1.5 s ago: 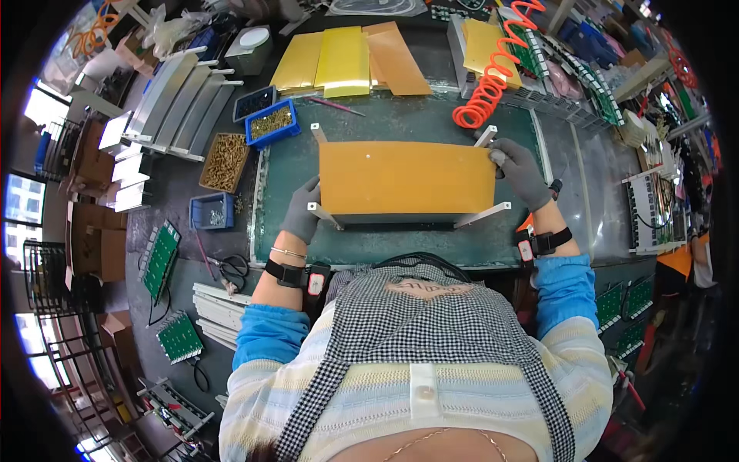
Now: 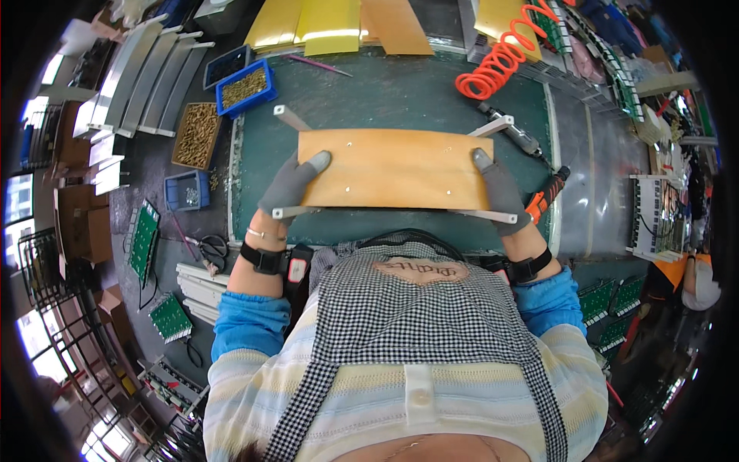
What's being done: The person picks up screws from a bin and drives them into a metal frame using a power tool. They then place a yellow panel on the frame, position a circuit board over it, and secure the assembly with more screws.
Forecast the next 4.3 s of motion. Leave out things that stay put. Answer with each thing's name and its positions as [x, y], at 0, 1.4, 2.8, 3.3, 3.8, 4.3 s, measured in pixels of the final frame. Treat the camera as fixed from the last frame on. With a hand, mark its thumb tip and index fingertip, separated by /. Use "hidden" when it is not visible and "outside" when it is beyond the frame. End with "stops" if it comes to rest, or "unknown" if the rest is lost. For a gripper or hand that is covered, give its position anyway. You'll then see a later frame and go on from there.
metal frame with four posts: [395, 179] [396, 179] [401, 173] [410, 164] [414, 163] [419, 163]
orange insulating panel: [395, 169] [396, 165] [402, 153] [413, 150] [417, 149] [420, 147]
left hand: [323, 152]/[331, 144] [325, 149]/[331, 149] [334, 152]/[337, 139] [202, 181]/[194, 179] [209, 183]/[211, 173] [191, 190]/[192, 176]
right hand: [478, 151]/[466, 146] [474, 164]/[462, 150] [480, 159]/[471, 138] [488, 161]/[480, 141] stops

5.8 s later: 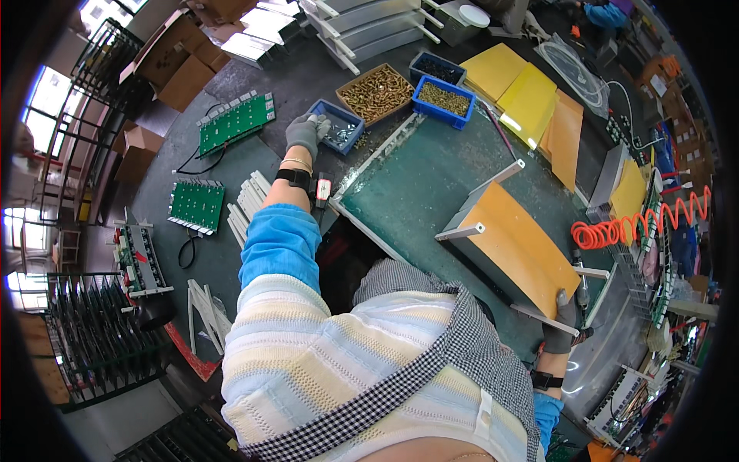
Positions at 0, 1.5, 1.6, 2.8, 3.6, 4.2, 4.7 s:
pneumatic screwdriver with orange coiled hose: [582, 289] [582, 289] [582, 289] [582, 289] [582, 289] [597, 263] [643, 304]
handful of small silver screws: [316, 120] hidden hidden hidden hidden [539, 255] [539, 258]
left hand: [313, 115]/[316, 113] [341, 139]/[348, 134] [340, 139]/[347, 134] [402, 98]/[418, 86] [548, 240]/[547, 245] [549, 240]/[552, 241] [555, 242]/[555, 247]
right hand: [564, 291]/[563, 275] [561, 292]/[562, 274] [561, 292]/[562, 274] [557, 289]/[549, 273] [566, 286]/[571, 271] [586, 281]/[596, 266] [641, 295]/[655, 271]

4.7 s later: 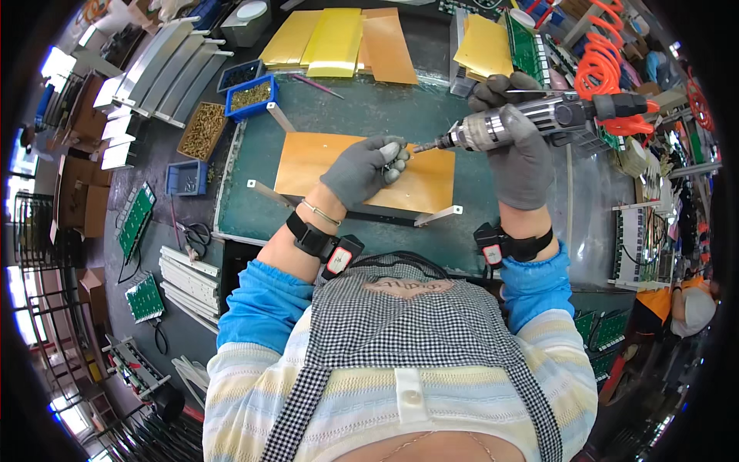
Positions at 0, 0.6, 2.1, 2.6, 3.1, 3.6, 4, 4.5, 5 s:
pneumatic screwdriver with orange coiled hose: [525, 121] [512, 119] [474, 92] [498, 100] [509, 114] [515, 152] [487, 168] [476, 162] [488, 154]
handful of small silver screws: [389, 165] [391, 166] [393, 166] [390, 164] [393, 163] [398, 163] [404, 163] [402, 164] hidden
left hand: [393, 140]/[402, 144] [397, 134]/[404, 152] [394, 149]/[404, 145] [383, 122]/[401, 146] [392, 126]/[411, 147] [400, 152]/[412, 148] [405, 150]/[416, 145] [406, 147]/[416, 145] [411, 143]/[419, 147]
right hand: [514, 115]/[515, 77] [490, 108]/[496, 83] [426, 116]/[426, 81] [473, 91]/[480, 61] [481, 110]/[486, 78] [483, 153]/[486, 108] [440, 173]/[452, 136] [424, 175]/[437, 136] [439, 153]/[451, 116]

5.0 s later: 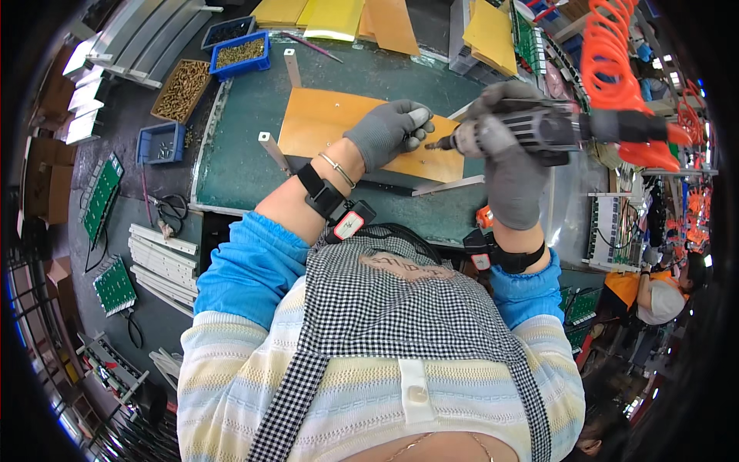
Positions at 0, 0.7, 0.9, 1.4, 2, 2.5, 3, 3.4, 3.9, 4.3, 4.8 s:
pneumatic screwdriver with orange coiled hose: [537, 131] [543, 115] [527, 93] [397, 39] [430, 19] [529, 84] [407, 74] [380, 72] [526, 62] [513, 109] [473, 116]
left hand: [422, 111]/[428, 117] [420, 101]/[425, 119] [423, 117]/[427, 116] [432, 132]/[443, 121] [434, 111]/[439, 111] [405, 85]/[421, 107] [425, 140]/[428, 135] [411, 148]/[416, 140] [425, 123]/[435, 118] [402, 100]/[416, 91] [227, 106]/[240, 114]
right hand: [487, 122]/[500, 90] [528, 94]/[543, 79] [496, 71]/[512, 49] [357, 50]/[377, 20] [379, 30]/outside [496, 66]/[515, 43] [357, 86]/[374, 50] [329, 101]/[338, 60] [462, 60]/[466, 8] [493, 117]/[509, 94] [472, 121]/[467, 103]

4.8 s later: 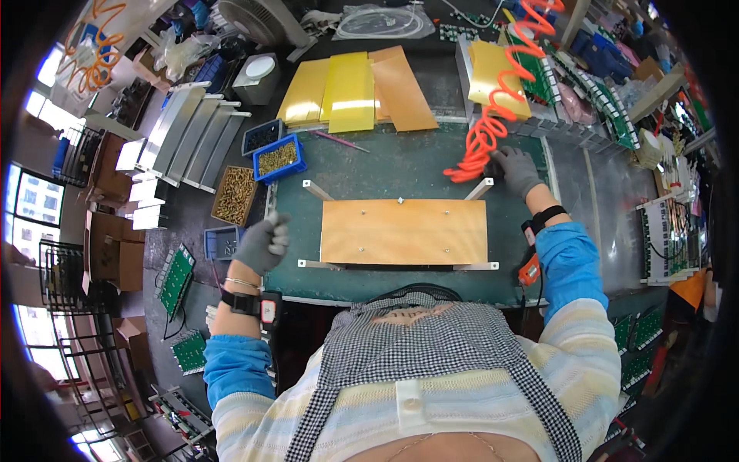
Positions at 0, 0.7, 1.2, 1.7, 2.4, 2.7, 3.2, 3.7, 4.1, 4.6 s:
metal frame with four posts: [403, 236] [403, 243] [399, 206] [407, 183] [404, 201] stops
pneumatic screwdriver with orange coiled hose: [502, 169] [498, 153] stops
thin glossy yellow sheet: [349, 91] [349, 91] [349, 91] [349, 91] [349, 91] [333, 98] [290, 67] [397, 190] [400, 198] [403, 191]
left hand: [274, 213]/[287, 218] [337, 245]/[347, 242] [319, 183]/[337, 182] [307, 183]/[321, 168] [304, 147]/[305, 155] [330, 131]/[328, 136] [230, 146]/[230, 141] [286, 196]/[281, 194] [295, 197]/[289, 194] [303, 191]/[299, 188]
right hand: [503, 173]/[495, 155] [467, 211]/[452, 234] [477, 167]/[455, 183] [480, 212]/[489, 156] [493, 249]/[505, 201] [496, 269]/[519, 220] [559, 203]/[583, 167] [511, 184]/[509, 163] [518, 192]/[518, 177] [517, 184]/[517, 169]

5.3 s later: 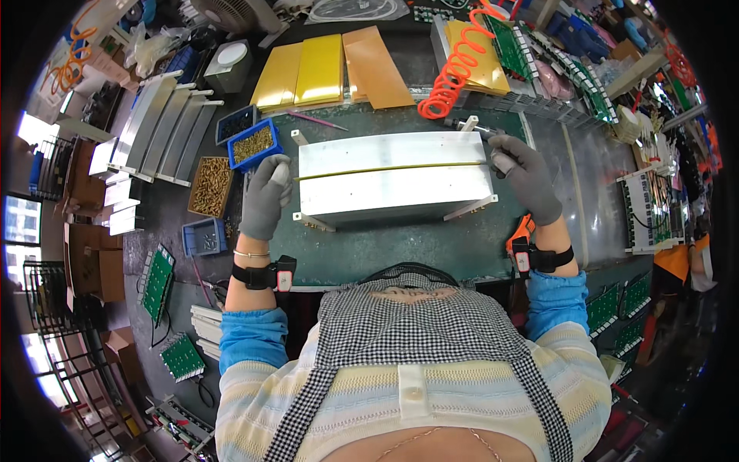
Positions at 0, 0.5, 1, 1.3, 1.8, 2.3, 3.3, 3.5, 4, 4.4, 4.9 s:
pneumatic screwdriver with orange coiled hose: [473, 127] [473, 127] [473, 127] [473, 127] [473, 127] [473, 127] [473, 127] [473, 127] [473, 127] [481, 129] [483, 114]
yellow panel with holes: [277, 77] [277, 77] [277, 77] [282, 74] [255, 39] [374, 142] [374, 170] [374, 171] [389, 168] stops
left hand: [286, 171]/[292, 163] [302, 166]/[309, 166] [268, 94]/[255, 97] [281, 100]/[259, 101] [223, 82]/[222, 84] [288, 134]/[285, 130] [315, 156]/[309, 140] [319, 155]/[307, 140] [252, 187]/[258, 176] [221, 208]/[233, 201] [283, 158]/[298, 141]
right hand: [496, 163]/[490, 150] [494, 160]/[490, 150] [522, 181]/[523, 165] [542, 223]/[544, 210] [541, 195]/[541, 185] [530, 144]/[530, 118] [453, 199]/[417, 138] [453, 196]/[420, 136] [494, 143]/[496, 83] [486, 132]/[483, 111] [492, 124]/[487, 106]

